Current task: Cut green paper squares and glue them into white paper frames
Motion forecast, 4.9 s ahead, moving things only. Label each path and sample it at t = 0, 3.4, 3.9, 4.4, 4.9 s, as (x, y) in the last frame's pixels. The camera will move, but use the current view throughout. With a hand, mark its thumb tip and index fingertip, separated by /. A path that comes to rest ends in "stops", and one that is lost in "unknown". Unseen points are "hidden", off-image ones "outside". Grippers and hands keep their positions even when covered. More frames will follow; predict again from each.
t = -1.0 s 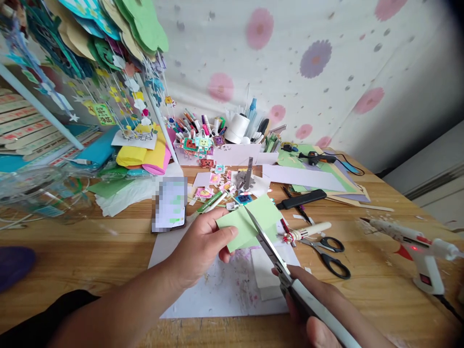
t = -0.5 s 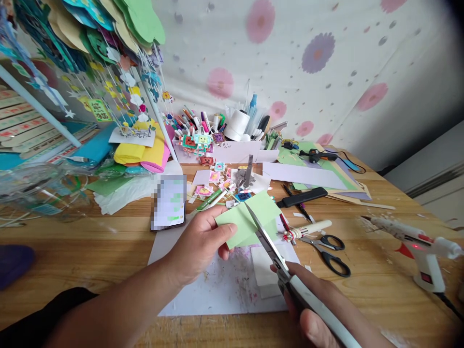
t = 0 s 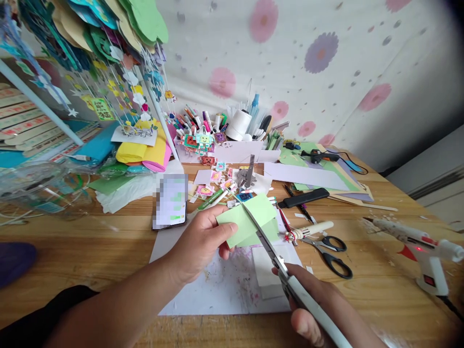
large silver scissors: (283, 271) (284, 271) (286, 227) (304, 212) (313, 215)
small green paper square: (235, 225) (238, 227) (254, 258) (268, 239) (274, 240)
small green paper square: (262, 211) (263, 217) (256, 255) (270, 237) (276, 240)
left hand: (241, 225)/(236, 230) (248, 236)/(250, 222) (260, 270)/(262, 272) (262, 250)/(251, 257) (263, 249)/(260, 257)
right hand: (291, 322)/(277, 300) (321, 319)/(270, 281) (269, 259)/(275, 226) (283, 239)/(287, 216) (287, 236)/(295, 212)

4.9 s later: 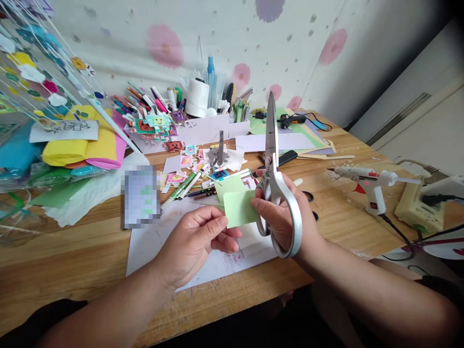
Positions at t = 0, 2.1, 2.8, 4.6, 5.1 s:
large silver scissors: (272, 176) hidden (260, 227) (239, 223) (277, 199)
small green paper square: (240, 208) (201, 197) (203, 198) (199, 199) (204, 200)
small green paper square: (241, 207) (191, 195) stops
left hand: (230, 219)/(229, 226) (197, 204)/(202, 205) (198, 204)/(195, 212) (195, 201)/(191, 208) (202, 201)/(197, 214)

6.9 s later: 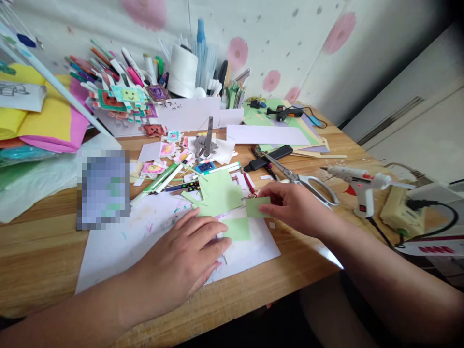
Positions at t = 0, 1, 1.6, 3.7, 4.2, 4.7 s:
white hot glue gun: (361, 182) (432, 164) (429, 199) hidden (315, 239) hidden
small green paper square: (237, 230) (237, 229) (239, 227) (234, 212) (233, 207) (230, 204)
small green paper square: (257, 207) (289, 217) stops
left hand: (218, 256)/(232, 248) (227, 242)/(232, 236) (234, 232)/(231, 237) (230, 222)/(226, 231) (229, 219)/(225, 228) (230, 216)/(225, 226)
right hand: (263, 209)/(261, 206) (393, 176)/(390, 186) (396, 218)/(358, 220) unknown

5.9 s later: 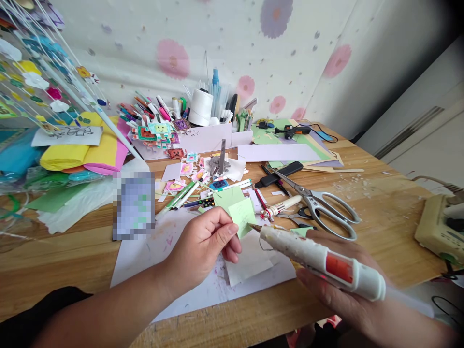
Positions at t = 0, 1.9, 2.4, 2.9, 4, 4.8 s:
white hot glue gun: (326, 261) (333, 265) (320, 273) (329, 261) (383, 190) (383, 190)
small green paper square: (243, 217) (251, 228) (248, 224) (244, 222) (245, 220) (258, 249)
left hand: (240, 226)/(232, 237) (243, 236)/(238, 251) (242, 230)/(236, 244) (242, 225)/(233, 239) (240, 221)/(233, 237) (254, 240)/(243, 255)
right hand: (305, 274)/(315, 290) (310, 274)/(320, 291) (309, 288)/(322, 301) (320, 277)/(330, 288) unknown

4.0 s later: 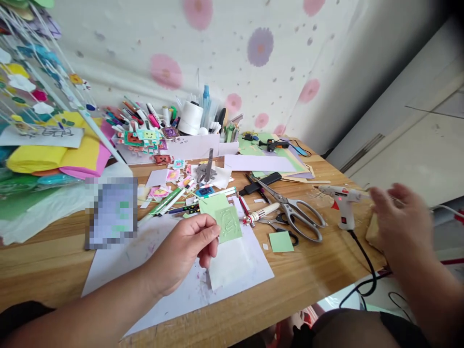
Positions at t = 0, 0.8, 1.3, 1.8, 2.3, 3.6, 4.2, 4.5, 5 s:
small green paper square: (228, 224) (241, 251) (237, 254) (235, 265) (233, 264) (231, 262) (232, 260) (211, 273) (211, 273)
left hand: (223, 225)/(217, 241) (235, 241)/(225, 257) (199, 270)/(209, 279) (203, 275)/(214, 278) (206, 282)/(219, 272) (210, 301)/(224, 275) (211, 309)/(224, 277) (211, 263)/(209, 249) (205, 267)/(202, 263)

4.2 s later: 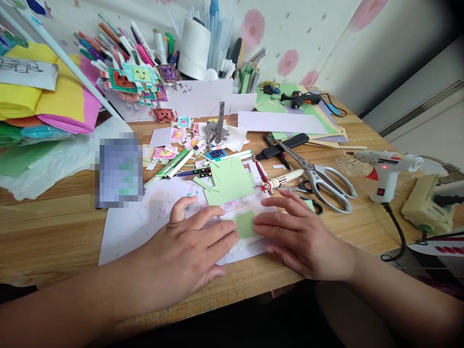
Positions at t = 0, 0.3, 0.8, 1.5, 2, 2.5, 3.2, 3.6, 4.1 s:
small green paper square: (245, 225) (224, 236) (224, 236) (224, 236) (224, 236) (224, 236) hidden hidden hidden
small green paper square: (308, 205) (308, 205) (308, 205) (308, 205) (308, 205) (308, 205) (306, 210) (315, 206) (278, 237)
left hand: (227, 269)/(240, 242) (225, 229)/(222, 215) (219, 232)/(216, 228) (97, 212)/(117, 199) (91, 214)/(108, 197) (225, 269)/(246, 253) (229, 252)/(241, 243) (234, 259)/(249, 241) (263, 231)/(254, 242)
right hand: (266, 249)/(252, 232) (281, 228)/(267, 222) (273, 230)/(265, 225) (283, 222)/(271, 215) (296, 219)/(282, 210) (350, 193)/(340, 186) (305, 213)/(297, 200) (314, 201)/(305, 199) (281, 231)/(281, 219)

